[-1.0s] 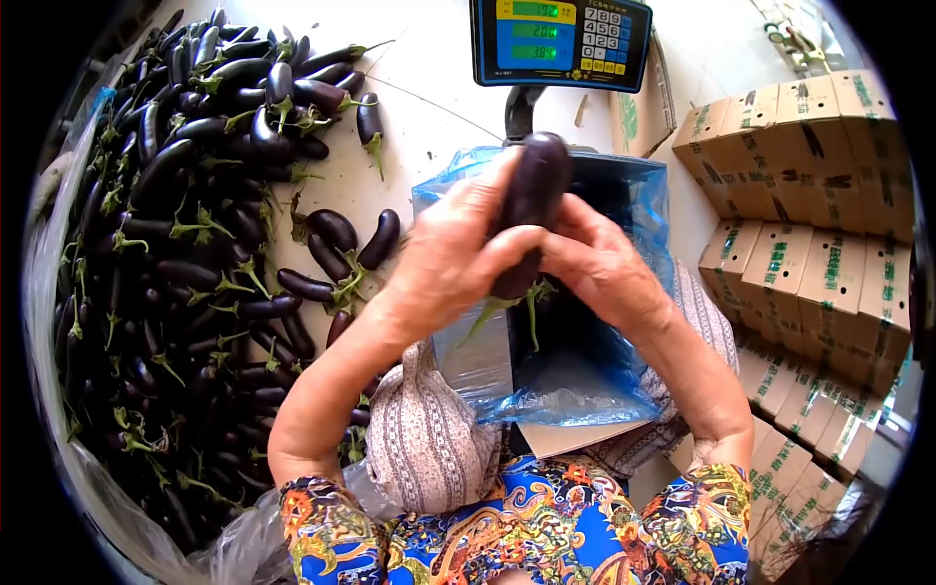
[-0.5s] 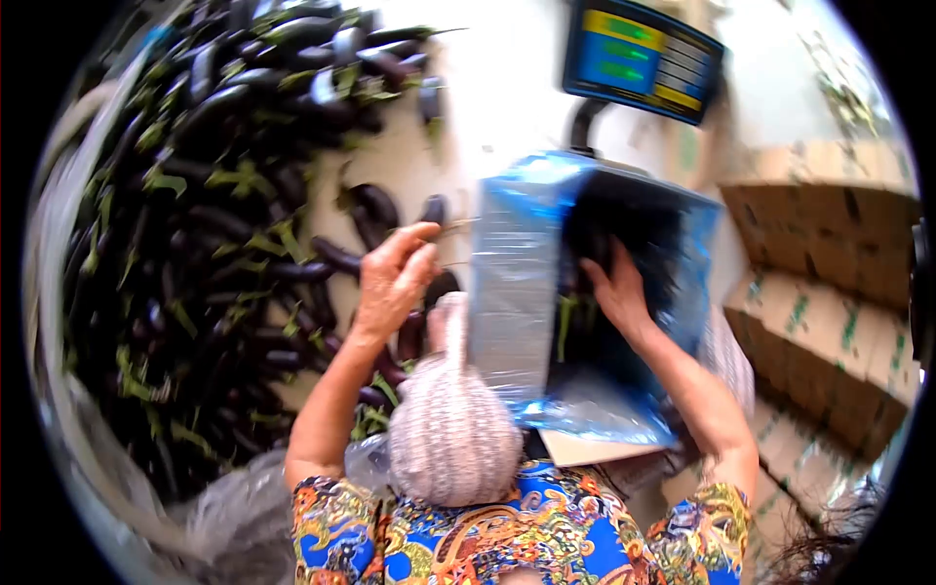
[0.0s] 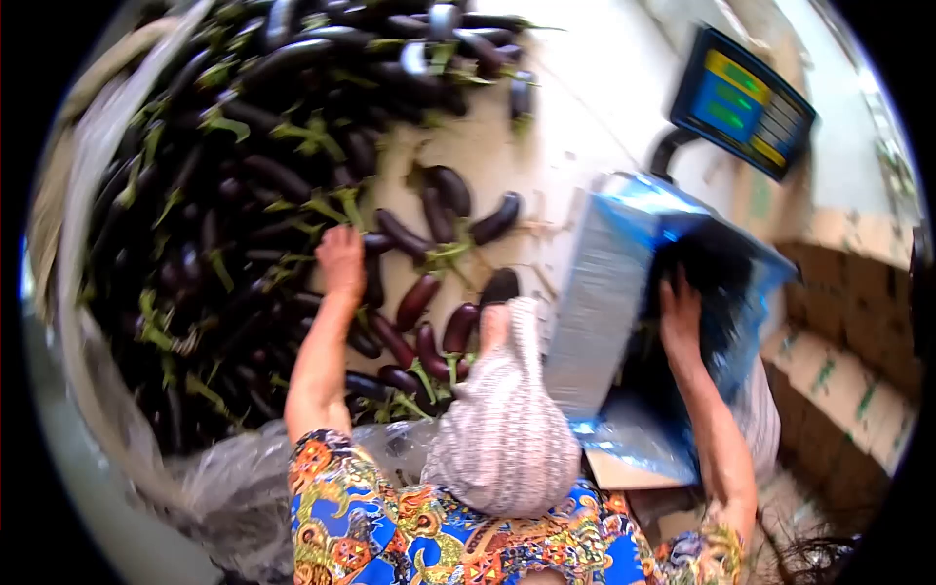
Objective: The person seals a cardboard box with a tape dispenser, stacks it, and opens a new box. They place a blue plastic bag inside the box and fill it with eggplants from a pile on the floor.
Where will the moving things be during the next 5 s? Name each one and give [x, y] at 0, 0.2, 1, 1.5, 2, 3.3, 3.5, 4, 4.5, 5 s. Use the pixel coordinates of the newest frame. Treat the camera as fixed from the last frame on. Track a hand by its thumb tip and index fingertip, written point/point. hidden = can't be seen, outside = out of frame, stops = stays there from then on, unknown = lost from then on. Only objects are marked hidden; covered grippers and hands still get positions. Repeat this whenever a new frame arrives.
dark purple eggplant: [363, 243] [377, 246] [728, 322] hidden hidden [697, 326] [697, 326] hidden hidden hidden
long slender dark eggplant: [373, 278] [373, 278] [373, 278] [373, 278] [373, 278] [393, 270] [402, 253] [352, 273] [379, 250] [379, 250]
dark purple eggplant: hidden hidden hidden hidden hidden hidden hidden [350, 357] [352, 338] [326, 291]
left hand: [351, 256]/[352, 229] [371, 259]/[370, 234] [710, 305]/[695, 300] [331, 273]/[334, 264] [363, 273]/[345, 262] [409, 288]/[397, 275] [412, 265]/[406, 252] [350, 284]/[334, 267] [365, 346]/[343, 331] [415, 237]/[395, 222]
right hand: [660, 286]/[677, 262] [671, 294]/[681, 271] [701, 317]/[711, 290] [669, 295]/[693, 272] [666, 294]/[684, 269] [695, 356]/[692, 340] [696, 356]/[697, 337] [647, 383]/[647, 360] [639, 376]/[639, 358] [636, 373]/[635, 360]

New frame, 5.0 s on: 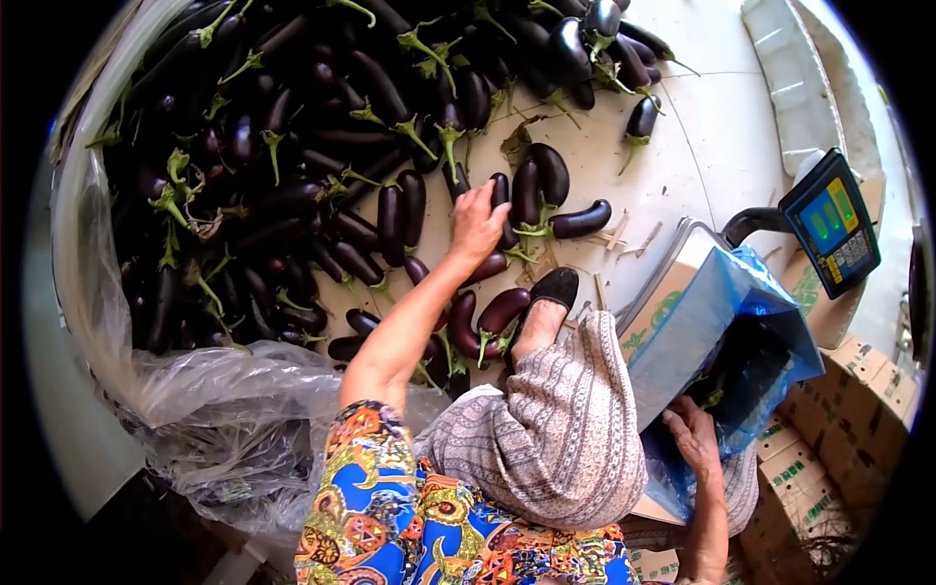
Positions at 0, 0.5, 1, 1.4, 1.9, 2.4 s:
short plump purple eggplant: [526, 193] [510, 188] [417, 217] [425, 237] stops
purple eggplant with long stem: [276, 113] [276, 113] [276, 113] [276, 113] [287, 119] [399, 181]
left hand: [506, 206]/[490, 182] [506, 188]/[500, 156] [399, 234]/[397, 227] [282, 221]/[258, 209] [306, 157]/[310, 159] [383, 237]/[381, 217]

